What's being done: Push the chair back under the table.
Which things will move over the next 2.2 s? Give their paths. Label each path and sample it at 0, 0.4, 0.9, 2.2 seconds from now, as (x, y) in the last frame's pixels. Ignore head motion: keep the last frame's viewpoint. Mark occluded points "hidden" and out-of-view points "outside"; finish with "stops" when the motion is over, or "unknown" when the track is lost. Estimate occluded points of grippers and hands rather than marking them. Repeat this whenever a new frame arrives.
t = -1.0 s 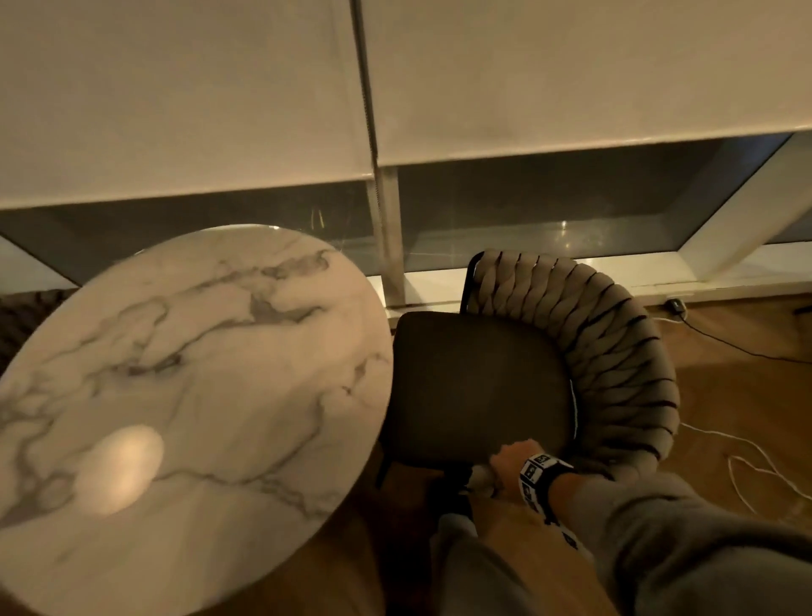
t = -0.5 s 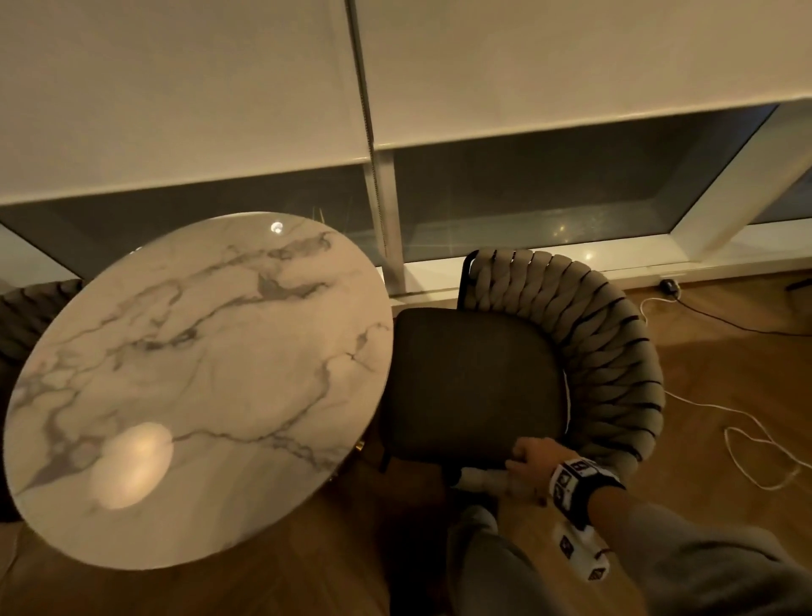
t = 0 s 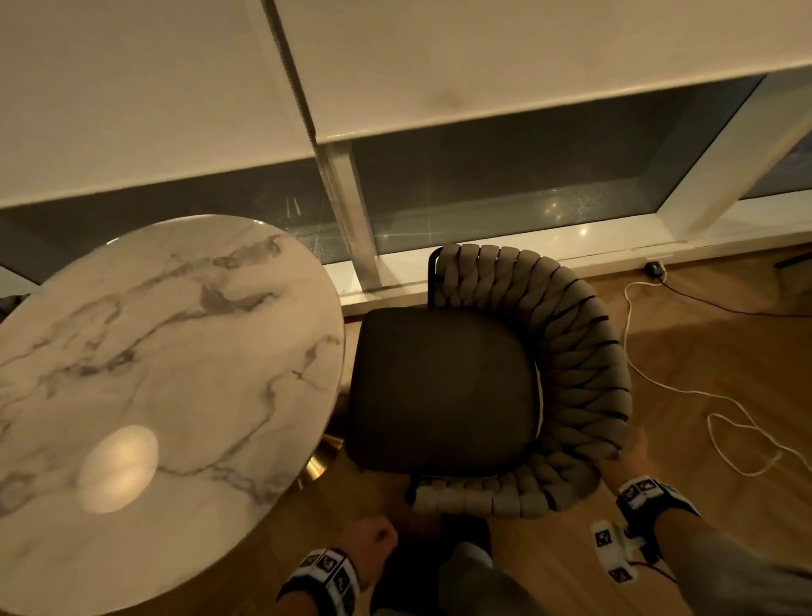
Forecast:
dark chair with woven gray backrest: (493, 367) (499, 372) (482, 367) (403, 358)

